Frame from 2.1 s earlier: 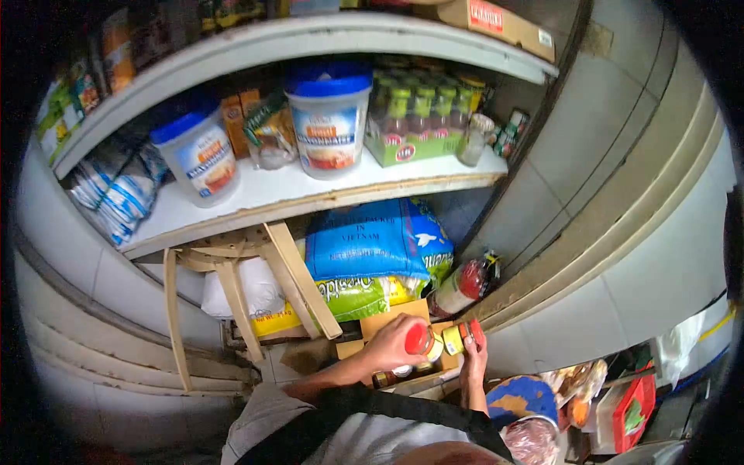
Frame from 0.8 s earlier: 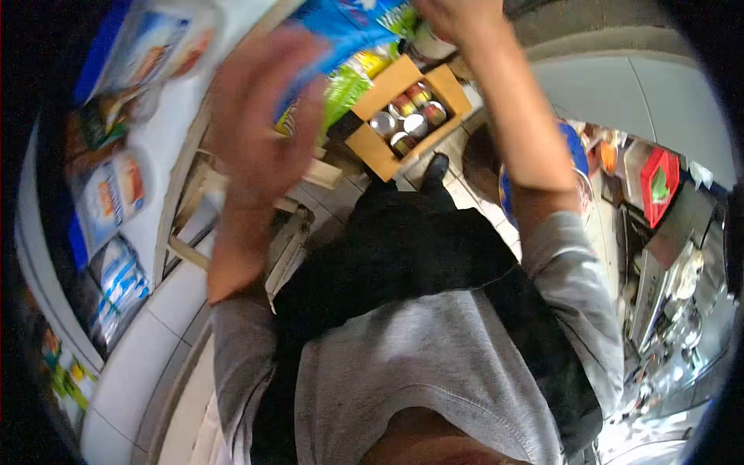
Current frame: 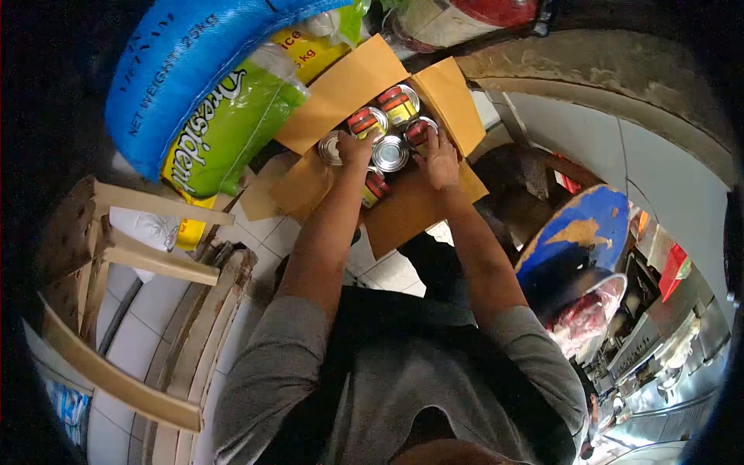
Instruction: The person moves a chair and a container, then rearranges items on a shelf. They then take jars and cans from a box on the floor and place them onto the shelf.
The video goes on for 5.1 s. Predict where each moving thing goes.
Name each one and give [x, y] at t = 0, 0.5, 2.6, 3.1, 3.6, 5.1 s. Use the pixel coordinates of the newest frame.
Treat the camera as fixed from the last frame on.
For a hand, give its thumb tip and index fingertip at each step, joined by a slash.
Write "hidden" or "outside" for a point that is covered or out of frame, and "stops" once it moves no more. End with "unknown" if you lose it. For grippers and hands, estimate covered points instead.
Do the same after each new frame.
left hand: [375, 130]/[343, 131] [373, 122]/[378, 116] unknown
right hand: [417, 158]/[433, 128] [414, 132]/[422, 112] unknown

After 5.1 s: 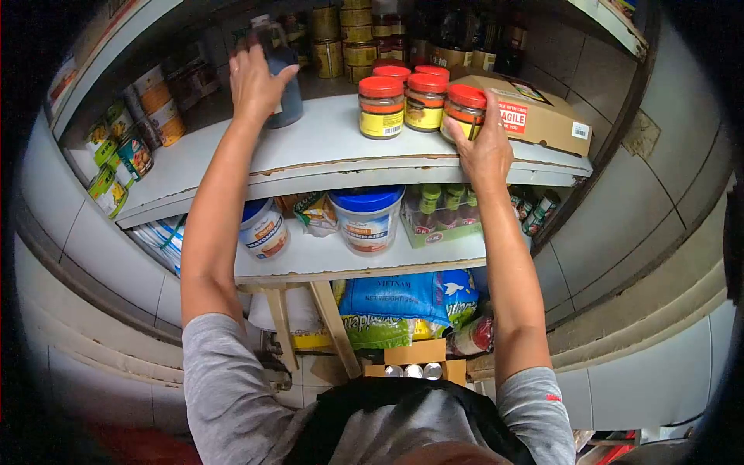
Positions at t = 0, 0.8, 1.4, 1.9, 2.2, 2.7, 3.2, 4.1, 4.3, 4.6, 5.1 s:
red-lidded jar with yellow label: [392, 76] [392, 76] [392, 76] [392, 76] [392, 76] [392, 76] [392, 76] [397, 60] [387, 59] hidden hidden
red-lidded jar with yellow label: [432, 73] [432, 73] [432, 73] [432, 73] [432, 73] [432, 73] [432, 73] [432, 73] [432, 73] [432, 70] [405, 60]
left hand: [296, 69]/[262, 49] [400, 42]/[394, 34] [376, 49]/[376, 45] [423, 49]/[422, 50] [423, 54]/[420, 56] [420, 46]/[430, 39] [388, 61]/[389, 55] [403, 59]/[408, 55] [396, 53]/[395, 48] [440, 54]/[430, 57] [416, 58]/[414, 50]

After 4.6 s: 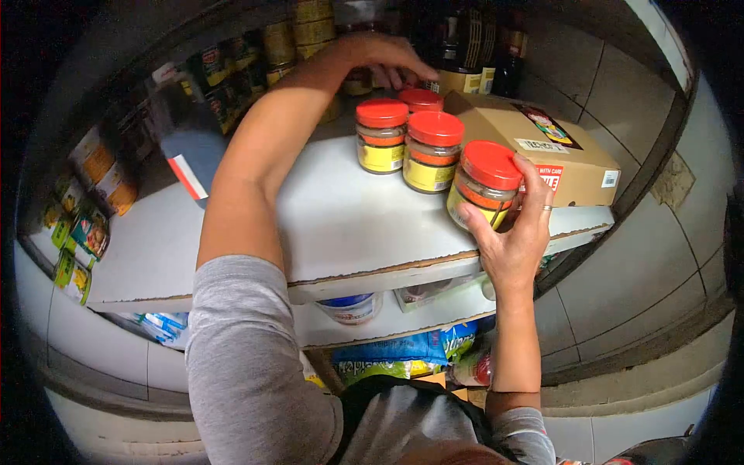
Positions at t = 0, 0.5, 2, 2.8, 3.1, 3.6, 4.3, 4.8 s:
red-lidded jar with yellow label: [420, 101] [383, 83] hidden hidden hidden hidden hidden hidden
red-lidded jar with yellow label: [432, 151] [432, 151] [358, 139] [367, 41] [376, 42] [384, 50] [396, 65] [367, 53]
red-lidded jar with yellow label: [485, 186] [483, 185] [414, 157] [381, 88] [382, 80] stops
left hand: [430, 77]/[416, 80] [397, 80]/[393, 68] [369, 143]/[377, 111] [385, 22]/[371, 4] [385, 30]/[377, 14] [378, 31]/[372, 26] [400, 73]/[389, 57] [365, 43]/[363, 26]
right hand: [458, 209]/[518, 159] [458, 209]/[519, 160] [419, 169]/[447, 125] [402, 99]/[395, 64] [392, 128]/[378, 109] [379, 141]/[381, 129] [378, 142]/[378, 121] [379, 140]/[383, 128]

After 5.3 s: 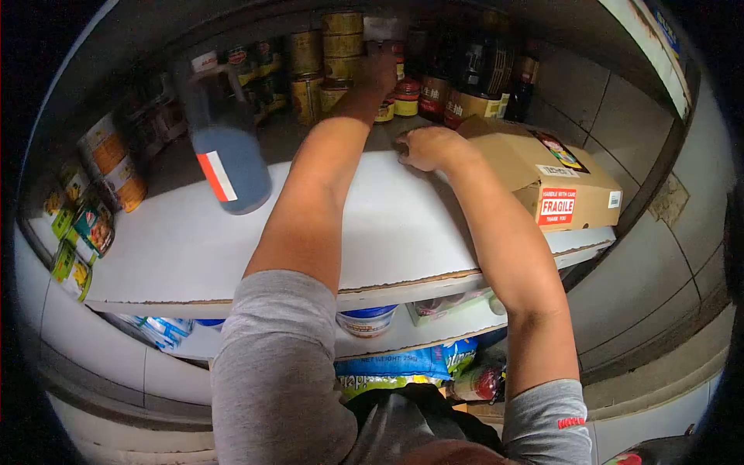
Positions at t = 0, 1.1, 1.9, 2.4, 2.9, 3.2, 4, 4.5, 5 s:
dark sauce bottle with orange label: [228, 142] [282, 129] [379, 123] stops
left hand: [385, 72]/[386, 49] [306, 186]/[272, 147] [375, 333]/[359, 299] [308, 332]/[310, 297] [268, 306]/[250, 272] [388, 464]/[394, 449] [404, 425]/[408, 417] [398, 425]/[410, 417] [387, 437]/[387, 434]
right hand: [403, 159]/[401, 144] [442, 278]/[448, 255] [444, 287]/[451, 257] [445, 258]/[455, 227] [450, 414]/[463, 398] [433, 462]/[436, 454] [419, 448]/[418, 440] [412, 440]/[413, 425] [418, 446]/[419, 432]

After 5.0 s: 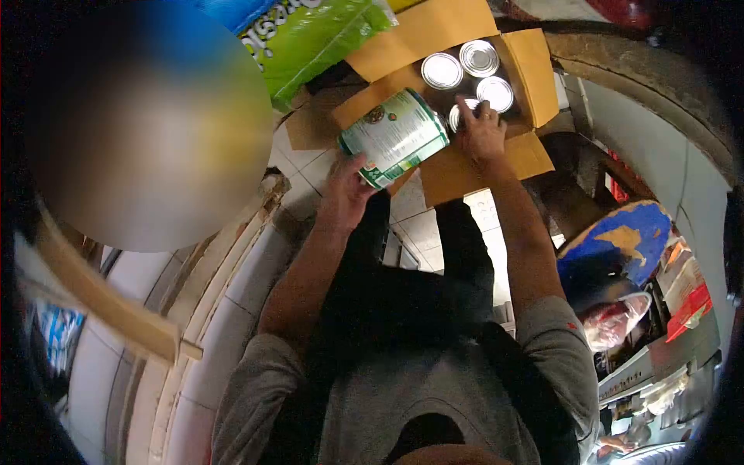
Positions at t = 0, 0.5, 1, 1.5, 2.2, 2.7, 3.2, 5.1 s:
large green-labelled can: [393, 137] outside hidden hidden hidden hidden hidden hidden
large green-labelled can: [466, 116] [598, 379] hidden hidden hidden hidden hidden hidden
left hand: [356, 159]/[364, 141] outside unknown
right hand: [466, 133]/[458, 100] outside/[620, 406] unknown

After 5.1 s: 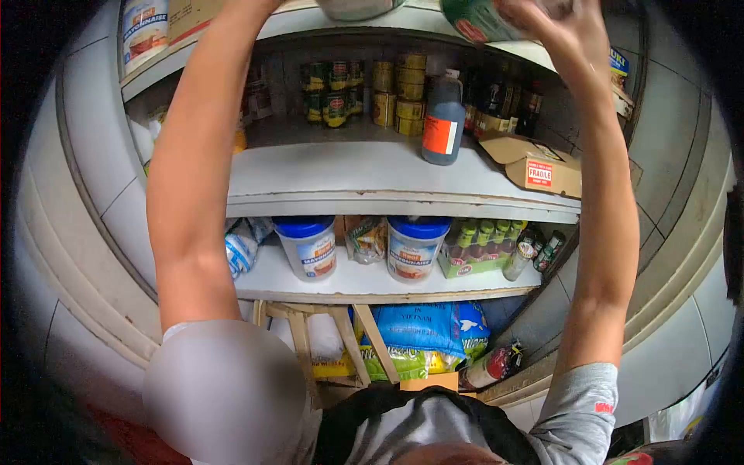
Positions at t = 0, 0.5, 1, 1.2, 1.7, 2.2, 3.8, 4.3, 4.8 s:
large silver-topped can: [448, 398] [448, 398] [448, 398] [448, 398] [443, 403] [443, 412] hidden hidden hidden

